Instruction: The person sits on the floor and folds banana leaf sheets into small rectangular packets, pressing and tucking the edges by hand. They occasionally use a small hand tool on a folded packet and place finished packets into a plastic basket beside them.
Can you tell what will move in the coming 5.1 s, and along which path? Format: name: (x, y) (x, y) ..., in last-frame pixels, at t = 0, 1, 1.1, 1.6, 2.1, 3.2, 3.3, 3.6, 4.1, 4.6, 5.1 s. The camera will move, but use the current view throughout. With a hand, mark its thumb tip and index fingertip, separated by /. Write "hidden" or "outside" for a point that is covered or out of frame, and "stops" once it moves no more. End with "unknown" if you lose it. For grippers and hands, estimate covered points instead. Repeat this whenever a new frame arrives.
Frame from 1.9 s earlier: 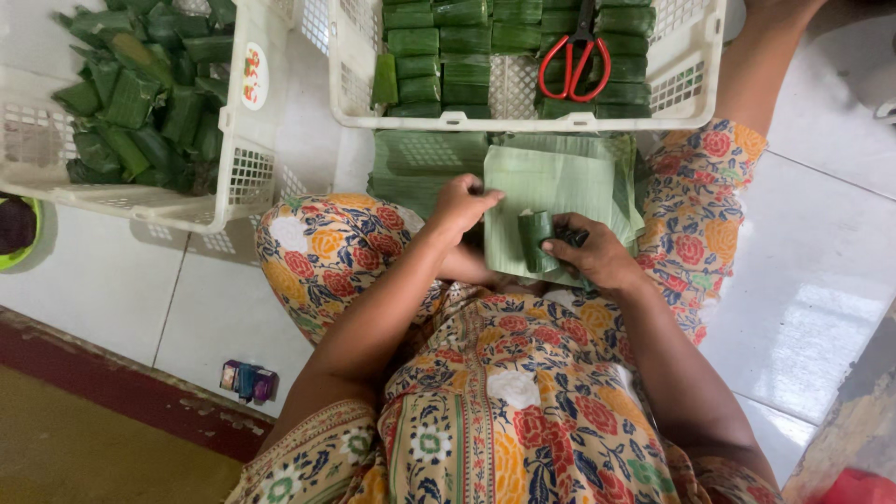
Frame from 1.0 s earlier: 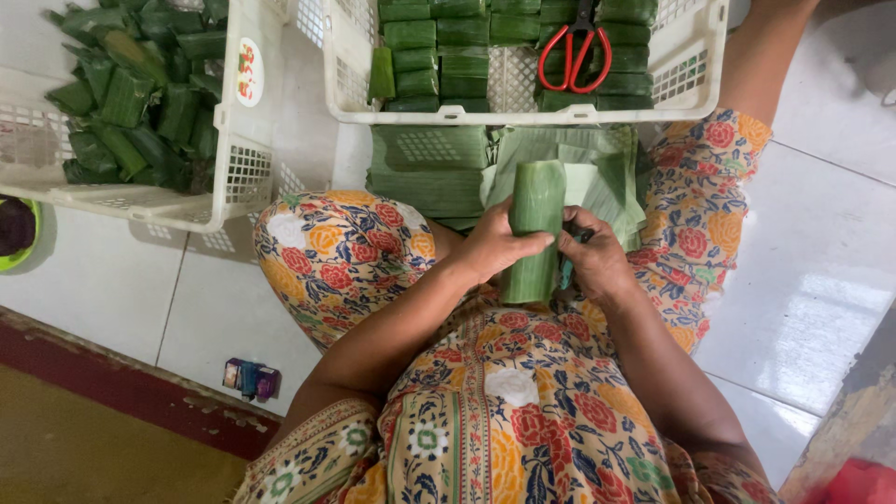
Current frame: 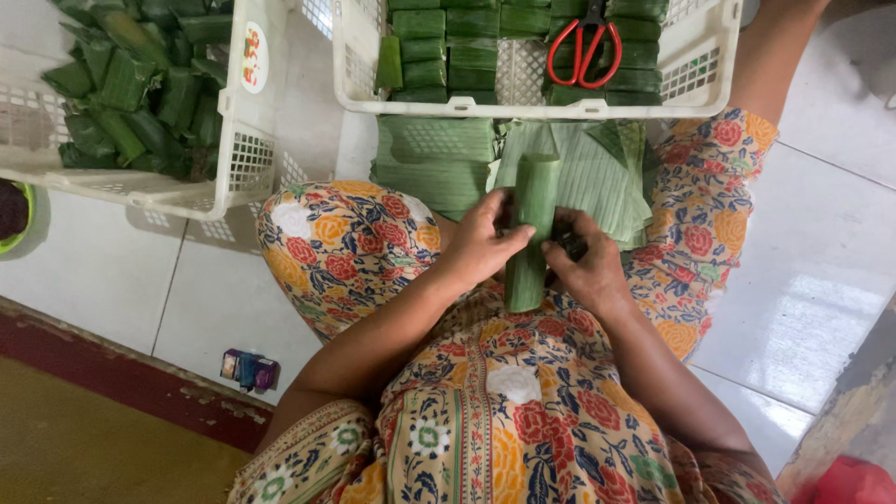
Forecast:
banana leaf wrapper: (531, 231) (510, 275) (509, 275) (511, 277) (513, 278) (482, 283) (478, 287) (472, 301) (475, 302) (497, 224) (508, 214)
teal stapler: (567, 244) hidden hidden hidden hidden (540, 257) (550, 267) (544, 268) (543, 270) (534, 180) (517, 165)
left hand: (531, 230)/(525, 199) (507, 225)/(511, 222) (507, 223)/(510, 217) (511, 218)/(515, 217) (516, 228)/(521, 220) (508, 232)/(512, 241) (515, 238)/(514, 243) (523, 257)/(515, 252) (512, 257)/(513, 260) (485, 211)/(504, 214) (472, 265)/(482, 257)
right hand: (547, 247)/(556, 216) (538, 224)/(535, 218) (540, 235)/(540, 214) (531, 231)/(534, 220) (536, 235)/(534, 231) (540, 267)/(539, 246) (532, 277)/(545, 228) (521, 288)/(531, 244) (521, 287)/(525, 259) (517, 187)/(523, 160) (515, 177)/(516, 157)

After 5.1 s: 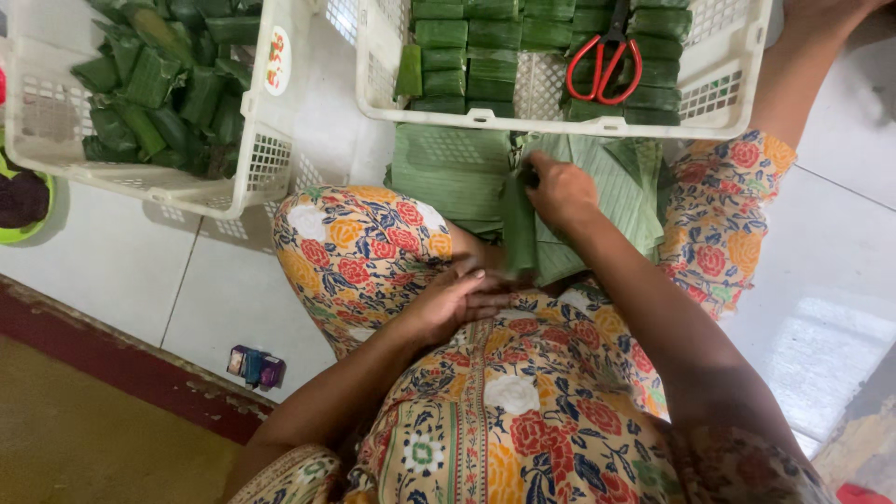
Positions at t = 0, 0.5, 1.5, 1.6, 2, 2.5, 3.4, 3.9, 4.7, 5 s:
banana leaf wrapper: (519, 224) (514, 199) stops
teal stapler: (531, 175) (531, 247) (511, 228) (508, 225) (511, 229) (515, 228) (513, 232) (534, 200) (514, 293) (513, 296)
left hand: (480, 273)/(491, 265) (504, 284)/(499, 248) (515, 198)/(524, 197) (514, 199)/(525, 192) (514, 203)/(527, 196) (518, 201)/(532, 190) (519, 209)/(532, 201) (531, 203)/(534, 220) (527, 292)/(565, 232) (529, 297)/(565, 236)
right hand: (528, 187)/(530, 168) (525, 246)/(522, 204) (673, 212)/(643, 222) (831, 128)/(797, 128) outside outside outside (856, 39)/(856, 19) (556, 267)/(553, 249) (564, 274)/(562, 256)

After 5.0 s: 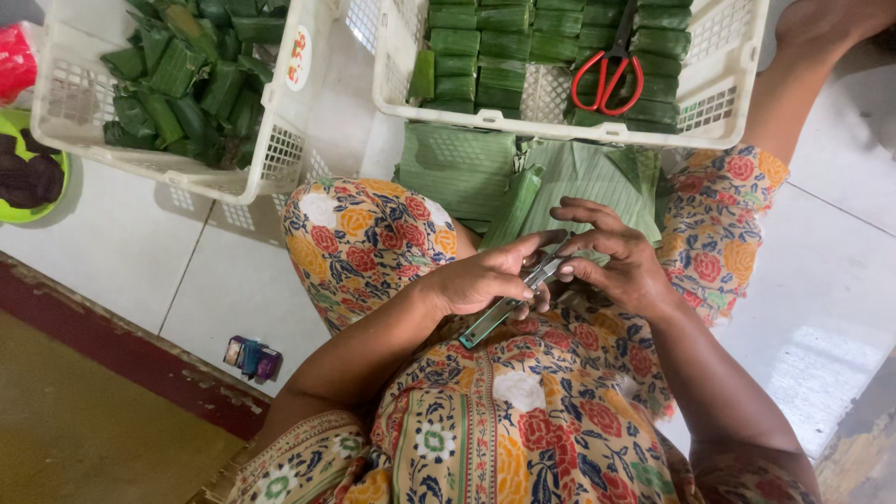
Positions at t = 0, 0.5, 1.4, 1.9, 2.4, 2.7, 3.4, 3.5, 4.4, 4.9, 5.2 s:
banana leaf wrapper: (512, 209) (512, 209) (512, 209) (512, 209) (514, 212) (512, 222) (535, 221) (537, 228) (534, 296) (528, 310) (530, 307)
teal stapler: (514, 294) (503, 296) (529, 241) (548, 259) (553, 250) (556, 244) (563, 232) (565, 243) (588, 267) (563, 293) (573, 290)
left hand: (529, 294)/(566, 238) (524, 276)/(550, 237) (525, 235)/(533, 232) (538, 271)/(532, 261) (461, 227)/(461, 210) (458, 233)/(456, 214) (517, 255)/(500, 187) (540, 255)/(522, 190) (531, 264)/(537, 252) (527, 271)/(527, 263) (532, 288)/(518, 264)
right hand: (564, 273)/(562, 256) (546, 282)/(537, 251) (545, 256)/(555, 244) (551, 232)/(532, 226) (533, 231)/(522, 198) (528, 228)/(506, 206) (530, 252)/(537, 211) (534, 262)/(545, 223) (562, 265)/(559, 255) (537, 288)/(542, 269) (547, 286)/(548, 276)

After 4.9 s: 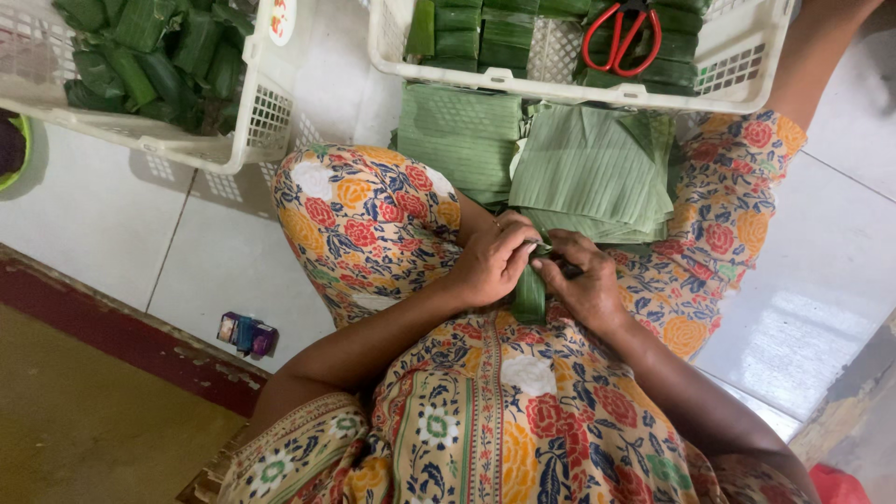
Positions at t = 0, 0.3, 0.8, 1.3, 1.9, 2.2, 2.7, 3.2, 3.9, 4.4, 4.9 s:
banana leaf wrapper: (531, 284) (532, 280) (532, 281) (521, 256) (506, 262) (503, 272) (506, 267) (495, 202) (497, 197) (497, 210) (504, 244)
teal stapler: (567, 266) (576, 263) (576, 257) (566, 260) (552, 264) (544, 261) (545, 254) (686, 44) hidden hidden (683, 72)
red-handled scissors: (626, 25) (626, 25) (626, 25) (626, 25) (626, 25) (626, 25) (626, 25) (626, 25) (618, 35) (691, 61) (588, 238)
left hand: (532, 244)/(532, 237) (535, 262)/(522, 237) (541, 247)/(527, 251) (525, 211)/(539, 217) (520, 233)/(519, 236) (527, 237)/(524, 235) (530, 234)/(526, 235) (487, 159)/(508, 166) (482, 159)/(508, 141) (507, 177)/(516, 173) (513, 203)/(527, 211)
right hand: (540, 262)/(545, 242) (550, 259)/(550, 248) (549, 254)/(552, 243) (562, 230)/(562, 237) (527, 280)/(546, 229) (529, 276)/(540, 234) (533, 270)/(538, 237) (659, 48)/(699, 14) (604, 64)/(643, 40) (674, 79)/(677, 75) (579, 276)/(605, 228)

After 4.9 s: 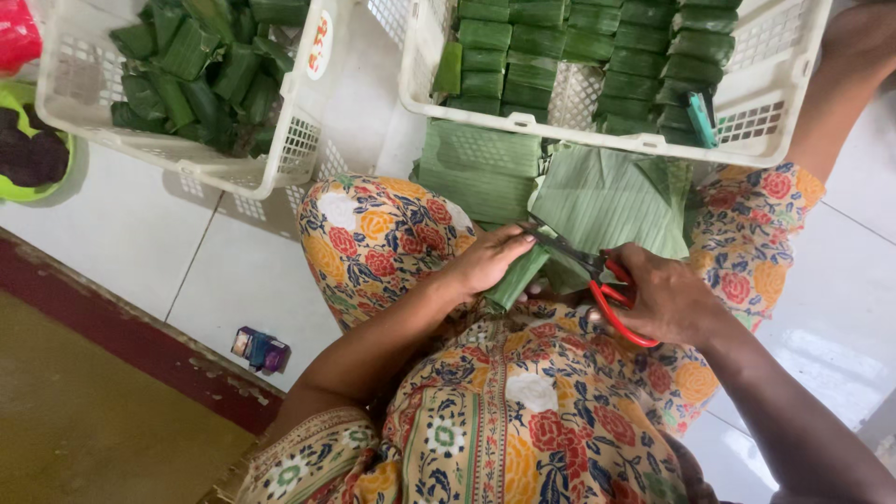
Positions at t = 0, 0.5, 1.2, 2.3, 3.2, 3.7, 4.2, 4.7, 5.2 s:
banana leaf wrapper: (517, 274) (493, 258) (261, 139) stops
red-handled scissors: (602, 277) (603, 279) (649, 63) (663, 34) stops
banana leaf sheet: (480, 168) (480, 168) (477, 164) (507, 200) (560, 174) (582, 168) (568, 192) (557, 198) (559, 209)
left hand: (528, 235)/(541, 243) (504, 232)/(514, 227) (500, 189)/(506, 176) (507, 164)/(493, 163) (479, 145)/(496, 135) (472, 163)/(456, 130) (530, 156)/(536, 144) (538, 150)/(555, 150) (553, 195)/(552, 192)
right hand: (591, 312)/(618, 265) (596, 286)/(620, 270) (627, 70)/(674, 57) (531, 207)/(542, 163) (587, 158)/(587, 146) (604, 175)/(605, 168) (608, 174)/(605, 157) (586, 194)/(598, 165) (573, 205)/(596, 178)

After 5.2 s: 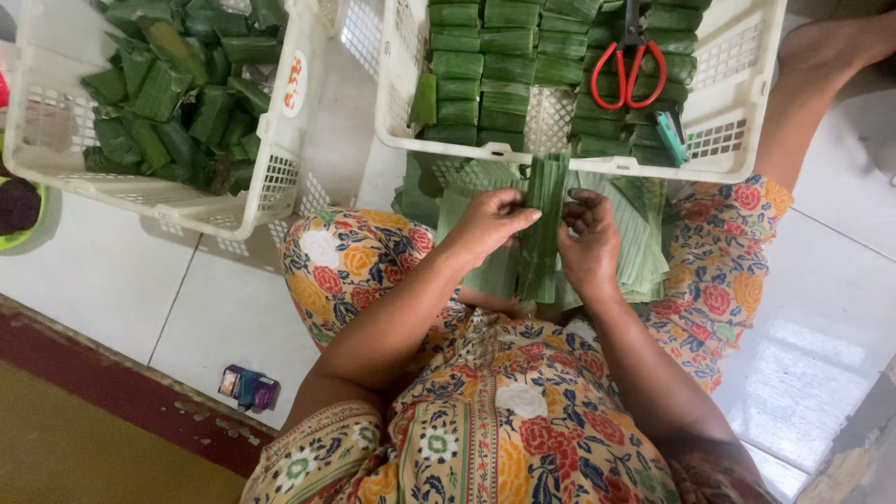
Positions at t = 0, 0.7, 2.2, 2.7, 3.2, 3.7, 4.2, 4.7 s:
banana leaf sheet: (542, 227) (444, 150) (467, 170) (500, 188) (521, 212) (556, 211) (548, 203) (541, 234)
small green leaf packet: hidden hidden (512, 85) (530, 148) (524, 199) (555, 220) hidden hidden
left hand: (535, 214)/(534, 211) (433, 137)/(437, 115) (458, 155)/(469, 138) (486, 161)/(496, 144) (514, 181)/(526, 178) (542, 228)/(554, 208) (540, 206)/(551, 203) (533, 217)/(538, 216)
right hand: (556, 222)/(576, 194) (519, 114)/(490, 97) (498, 107)/(498, 74) (529, 176)/(528, 125) (550, 229)/(544, 205) (567, 218)/(579, 210) (539, 249)/(544, 219) (540, 257)/(551, 236)

